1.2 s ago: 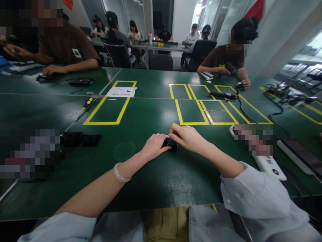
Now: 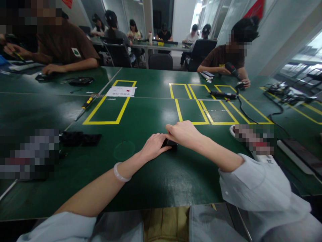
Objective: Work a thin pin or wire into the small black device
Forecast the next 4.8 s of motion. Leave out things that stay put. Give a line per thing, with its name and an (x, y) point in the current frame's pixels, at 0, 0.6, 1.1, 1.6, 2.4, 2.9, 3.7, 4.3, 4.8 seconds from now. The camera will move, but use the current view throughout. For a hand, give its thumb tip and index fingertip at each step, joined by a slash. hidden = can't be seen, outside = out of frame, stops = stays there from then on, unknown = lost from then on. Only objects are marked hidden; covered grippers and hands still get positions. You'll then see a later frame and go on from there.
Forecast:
right hand: (165, 134)/(171, 132) (164, 135)/(166, 134) (164, 135)/(167, 133) (164, 133)/(166, 133) stops

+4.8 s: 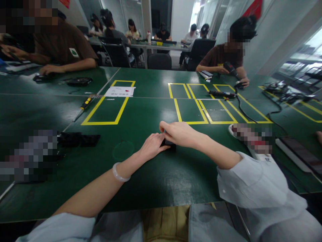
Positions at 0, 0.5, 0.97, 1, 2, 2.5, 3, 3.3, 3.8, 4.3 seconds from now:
right hand: (164, 133)/(163, 131) (165, 134)/(163, 133) (166, 126)/(165, 125) (166, 126)/(165, 125) (165, 125)/(164, 124) (163, 126)/(166, 126) stops

